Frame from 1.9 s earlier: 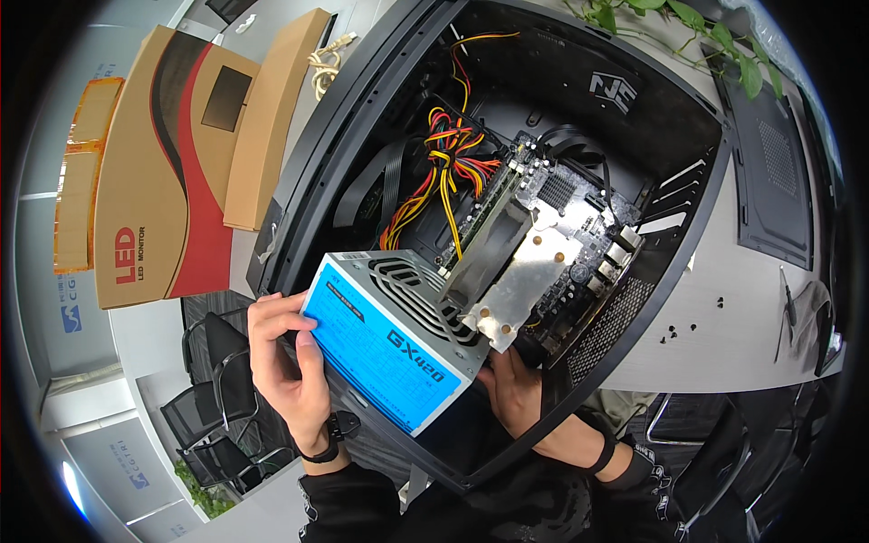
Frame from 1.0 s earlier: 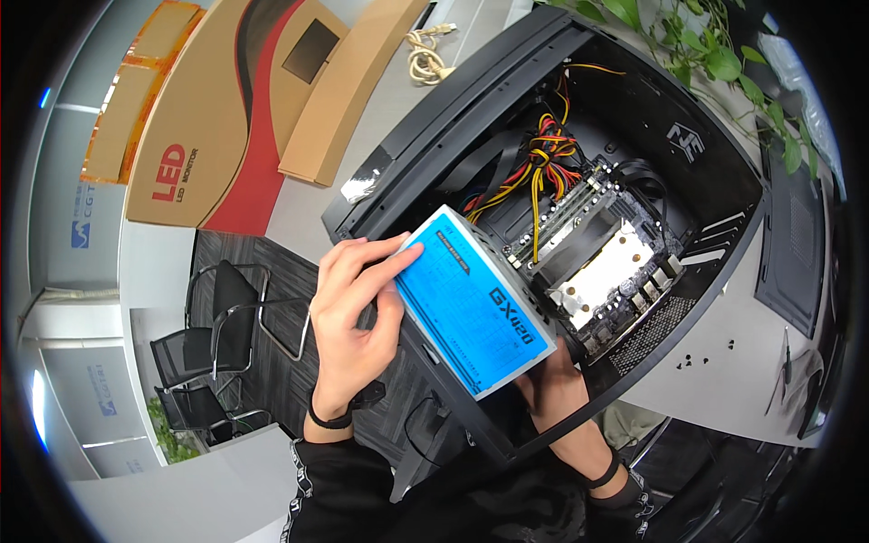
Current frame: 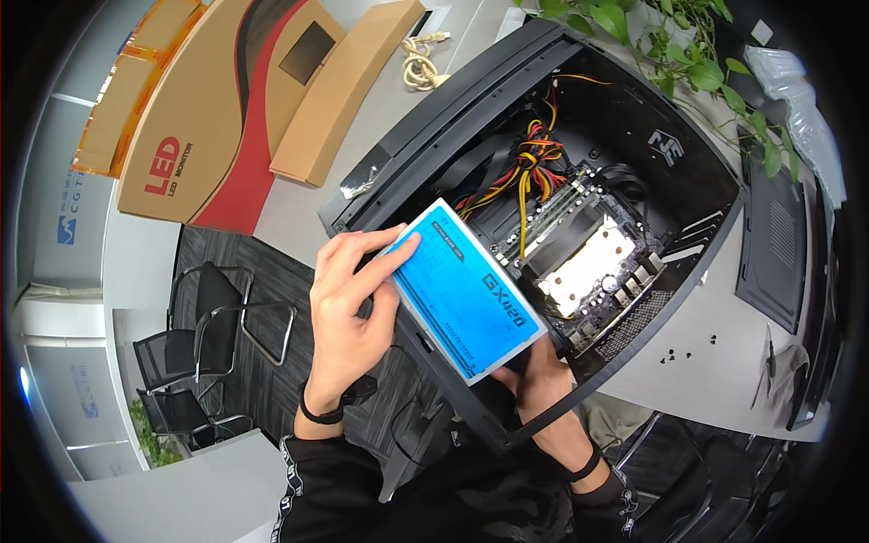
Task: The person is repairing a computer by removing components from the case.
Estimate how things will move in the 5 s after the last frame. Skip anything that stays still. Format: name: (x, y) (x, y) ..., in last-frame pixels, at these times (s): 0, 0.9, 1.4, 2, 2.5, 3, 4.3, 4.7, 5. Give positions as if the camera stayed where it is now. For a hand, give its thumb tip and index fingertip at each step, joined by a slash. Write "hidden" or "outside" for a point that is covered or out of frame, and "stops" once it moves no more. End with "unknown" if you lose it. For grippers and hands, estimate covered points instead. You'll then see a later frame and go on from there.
gray power supply with blue label: (463, 288) (447, 289) (456, 283) (452, 282) (445, 268) (440, 268) (438, 274) stops
left hand: (381, 283)/(416, 239) (371, 277)/(392, 242) (381, 275)/(409, 241) (385, 278)/(406, 228) (394, 282)/(408, 228) (400, 290)/(412, 244) (399, 278)/(394, 236) (398, 285)/(399, 247) (396, 289)/(403, 253)
right hand: (480, 365)/(524, 334) (492, 354)/(511, 342) (498, 349)/(517, 338) (495, 348)/(515, 337) (490, 339)/(507, 329) (488, 336)/(505, 325) (481, 343)/(502, 336) (484, 342)/(501, 329) (489, 340)/(503, 324)

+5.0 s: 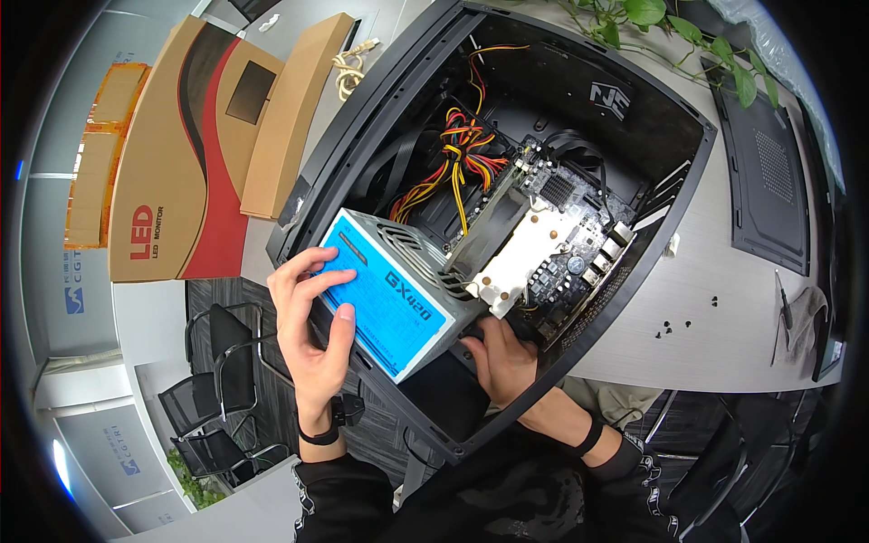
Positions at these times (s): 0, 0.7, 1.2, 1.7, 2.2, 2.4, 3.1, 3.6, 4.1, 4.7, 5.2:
gray power supply with blue label: (388, 289) (397, 284) (400, 280) (402, 279) (396, 296) (395, 296) (405, 293) (406, 287) (412, 281) (394, 286) (385, 295)
left hand: (350, 311)/(347, 277) (344, 309)/(352, 278) (343, 306)/(354, 262) (345, 310)/(361, 263) (340, 322)/(357, 287) (340, 322)/(356, 286) (356, 288)/(356, 250) (378, 296)/(373, 249) (384, 330)/(375, 321) (459, 373)/(433, 377) (436, 373)/(415, 373)
right hand: (465, 342)/(477, 323) (471, 331)/(485, 319) (477, 328)/(489, 316) (474, 330)/(489, 315) (461, 348)/(481, 330) (462, 346)/(483, 331) (464, 343)/(486, 332) (467, 340)/(486, 324) (494, 377)/(502, 341) (503, 399)/(415, 324) (466, 345)/(393, 274)

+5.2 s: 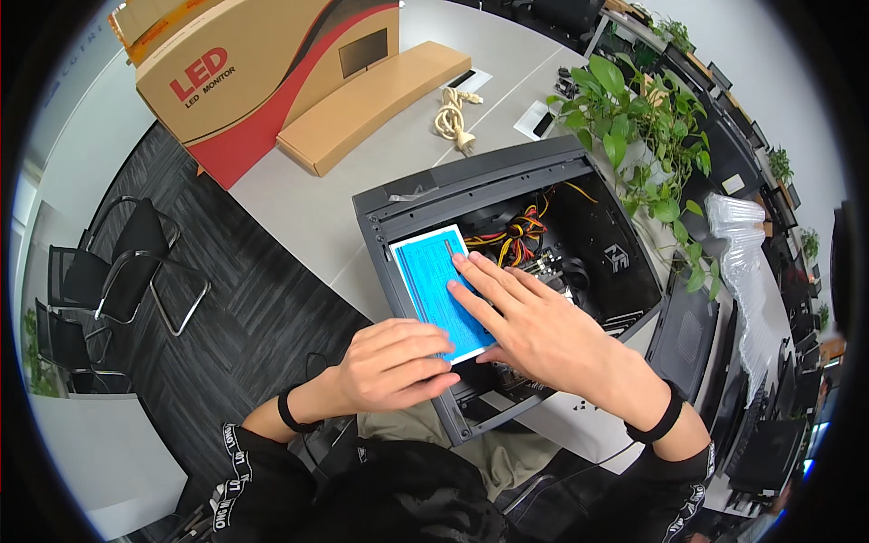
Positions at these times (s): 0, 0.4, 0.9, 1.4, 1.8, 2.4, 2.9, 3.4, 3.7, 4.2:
gray power supply with blue label: (444, 296) (445, 294) (439, 296) (439, 292) (435, 290) (446, 288) (462, 294) (537, 310) (595, 263) (594, 234)
left hand: (449, 372)/(446, 364) (444, 368)/(443, 354) (439, 359)/(449, 340) (416, 355)/(441, 321) (412, 355)/(436, 322) (418, 351)/(444, 313) (436, 357)/(394, 270) (465, 464)/(471, 463) (473, 413)/(498, 429) (493, 403)/(484, 282)
right hand: (482, 357)/(465, 285) (488, 348)/(470, 280) (458, 369)/(458, 268) (441, 366)/(453, 269) (437, 361)/(454, 275) (436, 369)/(466, 269) (454, 363)/(494, 258) (593, 323)/(622, 205) (702, 254)/(681, 199) (702, 190)/(668, 175)

